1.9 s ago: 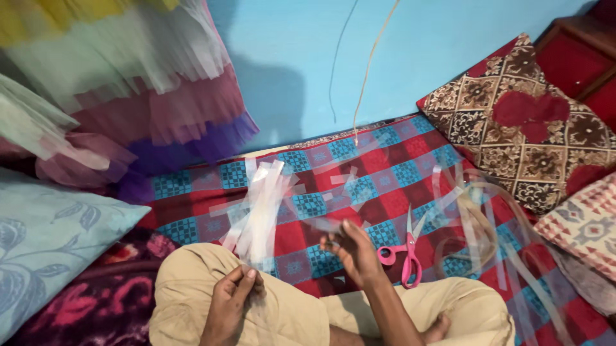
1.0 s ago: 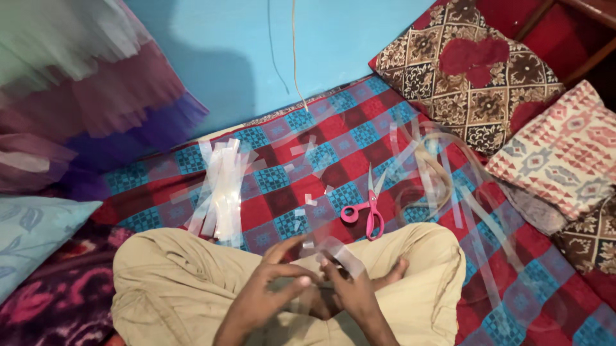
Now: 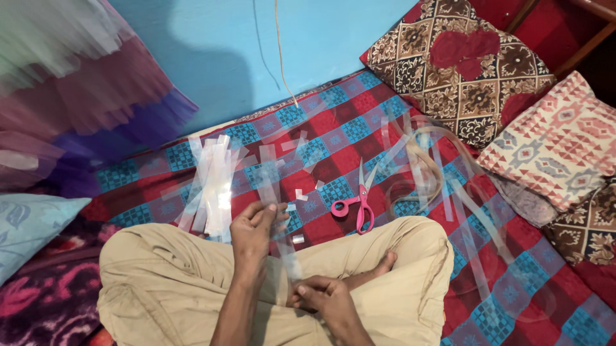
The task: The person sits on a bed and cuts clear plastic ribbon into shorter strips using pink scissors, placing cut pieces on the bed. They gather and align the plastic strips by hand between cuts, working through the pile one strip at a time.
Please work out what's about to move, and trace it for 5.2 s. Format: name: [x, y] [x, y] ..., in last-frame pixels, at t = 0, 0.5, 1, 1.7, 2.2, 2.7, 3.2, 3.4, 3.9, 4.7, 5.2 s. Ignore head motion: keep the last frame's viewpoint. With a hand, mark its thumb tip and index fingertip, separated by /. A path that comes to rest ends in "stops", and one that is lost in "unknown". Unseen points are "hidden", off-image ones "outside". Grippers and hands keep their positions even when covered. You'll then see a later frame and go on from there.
clear plastic strip: [279, 223] [284, 243] [314, 261] [307, 253] [301, 250] [299, 248] [315, 224] [320, 209] [326, 207] [331, 198] [313, 243]
left hand: [272, 205]/[272, 200] [281, 219]/[287, 215] [318, 255]/[322, 235] [311, 234]/[321, 233] [305, 236]/[317, 233] [300, 234]/[313, 235] [304, 246]/[314, 249] [309, 243]/[317, 249] [315, 251]/[320, 252] [315, 266]/[317, 266] [301, 296]/[302, 294]
right hand: [302, 290]/[296, 291] [322, 279]/[326, 282] [320, 209]/[317, 205] [317, 214]/[317, 193] [317, 216]/[312, 211] [314, 219]/[308, 211] [339, 163]/[337, 159] [340, 151]/[339, 148] [344, 145]/[342, 138] [349, 141]/[347, 135] [334, 192]/[326, 193]

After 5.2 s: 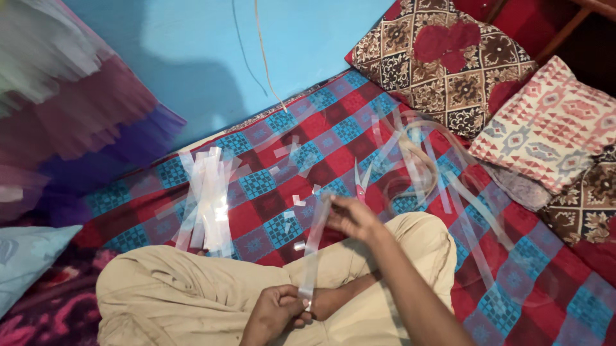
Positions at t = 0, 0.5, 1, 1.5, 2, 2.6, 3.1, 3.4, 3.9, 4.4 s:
clear plastic strip: [314, 248] [308, 255] [326, 268] [327, 257] [330, 256] hidden hidden hidden hidden hidden
bundle of clear plastic strips: [206, 200] [206, 200] [206, 200] [203, 197] [216, 196] [258, 200] [276, 167] [274, 165] [278, 158] [269, 160]
left hand: [307, 302]/[308, 301] [307, 302]/[310, 306] [305, 304]/[305, 302] [229, 209]/[179, 197] [236, 200]/[212, 192] [278, 196]/[277, 190] [274, 197]/[274, 201] [266, 190]/[250, 182] [274, 205]/[268, 197] [269, 202]/[260, 185]
right hand: [331, 194]/[323, 196] [323, 256]/[324, 263] [323, 248]/[315, 253] [327, 250]/[320, 258] [323, 251]/[326, 266] [296, 184]/[271, 194] [302, 143]/[294, 143] [288, 145]/[284, 149] [311, 125]/[309, 129] [319, 117]/[313, 117]

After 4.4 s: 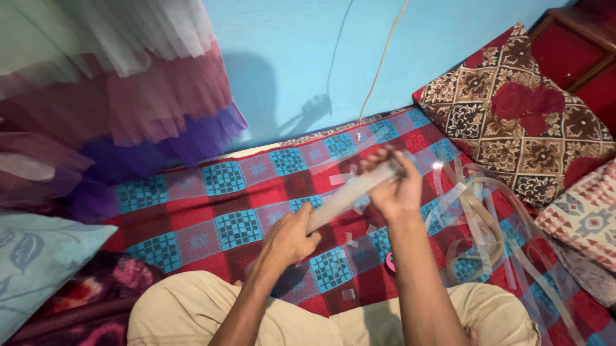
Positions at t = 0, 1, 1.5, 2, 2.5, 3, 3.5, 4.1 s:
bundle of clear plastic strips: [348, 195] [327, 223] [381, 186] [370, 162] [379, 138] [354, 156] [348, 185] [361, 195]
left hand: [318, 235]/[309, 213] [319, 236]/[310, 225] [287, 183]/[314, 193] [262, 185]/[311, 183] [263, 183]/[306, 182] [272, 183]/[307, 188] [325, 200]/[332, 199] [338, 232]/[337, 230]
right hand: [396, 155]/[389, 153] [326, 208]/[313, 206] [429, 148]/[423, 150] [392, 121]/[382, 123] [383, 99]/[369, 109] [351, 126]/[343, 128] [350, 148]/[340, 163] [387, 149]/[383, 159]

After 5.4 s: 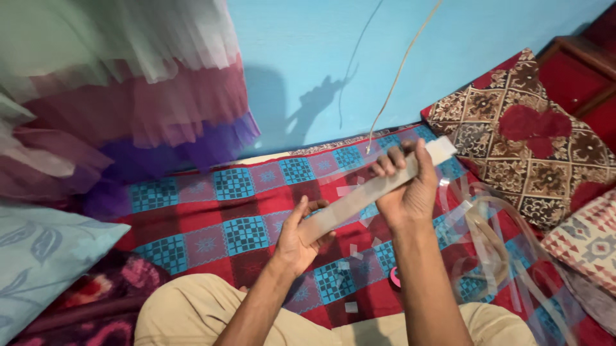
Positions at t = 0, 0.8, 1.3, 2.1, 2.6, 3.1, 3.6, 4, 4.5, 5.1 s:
bundle of clear plastic strips: [375, 188] [339, 242] [337, 251] [335, 254] [339, 256] [345, 256] [338, 262] stops
left hand: [300, 198]/[323, 205] [335, 224]/[341, 227] [330, 231]/[328, 235] [317, 220]/[317, 223] [324, 224]/[325, 227] [294, 204]/[304, 211] [329, 229]/[327, 235] [328, 227]/[325, 231] [309, 220]/[315, 223] [328, 230]/[324, 238]
right hand: [424, 141]/[408, 148] [337, 228]/[324, 232] [329, 239]/[325, 238] [332, 238]/[326, 239] [335, 237]/[330, 240] [342, 240]/[336, 238] [332, 245]/[327, 244] [338, 244]/[333, 241] [342, 250]/[332, 247] [333, 243]/[331, 240]

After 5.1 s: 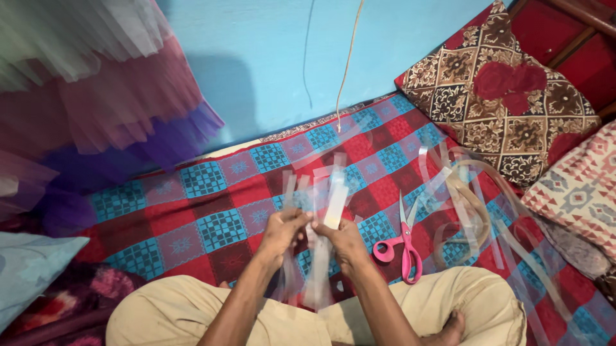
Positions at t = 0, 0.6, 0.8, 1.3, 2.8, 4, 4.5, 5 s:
bundle of clear plastic strips: [322, 242] [321, 242] [323, 245] [317, 243] [313, 242] [298, 241] [292, 239] [301, 239]
left hand: [309, 213]/[306, 220] [309, 210]/[307, 219] [286, 196]/[289, 208] [315, 218]/[313, 225] [310, 210]/[307, 218] [297, 206]/[297, 214] [301, 212]/[299, 217] [317, 220]/[313, 226]
right hand: [315, 224]/[314, 222] [316, 224]/[312, 227] [323, 230]/[312, 229] [308, 232]/[306, 233] [321, 226]/[317, 227] [326, 228]/[317, 229] [327, 230]/[314, 228] [315, 228]/[310, 229]

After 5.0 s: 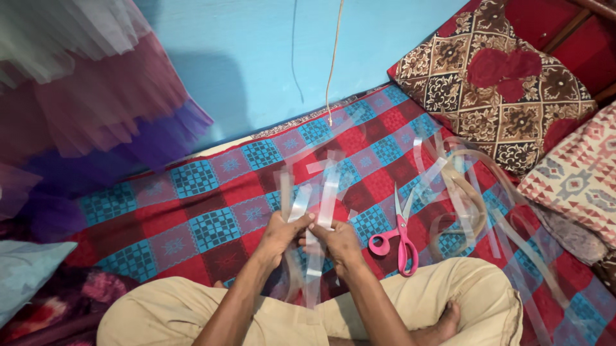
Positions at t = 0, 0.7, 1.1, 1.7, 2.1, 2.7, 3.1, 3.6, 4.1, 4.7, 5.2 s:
bundle of clear plastic strips: [296, 235] [292, 235] [283, 234] [287, 237] [287, 237] [277, 236] [269, 225] [266, 217] [277, 228] stops
left hand: [312, 216]/[309, 221] [308, 210]/[308, 221] [295, 205]/[296, 210] [305, 214]/[302, 226] [304, 214]/[309, 221] [270, 189]/[284, 199] [257, 188]/[269, 193] [238, 176]/[276, 187] [279, 197]/[289, 191] [285, 208]/[288, 195] [289, 209]/[290, 205]
right hand: [311, 224]/[306, 224] [317, 223]/[312, 227] [343, 219]/[327, 224] [306, 225]/[296, 249] [303, 239]/[297, 255] [326, 255]/[323, 268] [299, 229]/[297, 240] [305, 221]/[318, 228] [292, 234]/[294, 244] [310, 235]/[305, 235] [299, 234]/[305, 234]

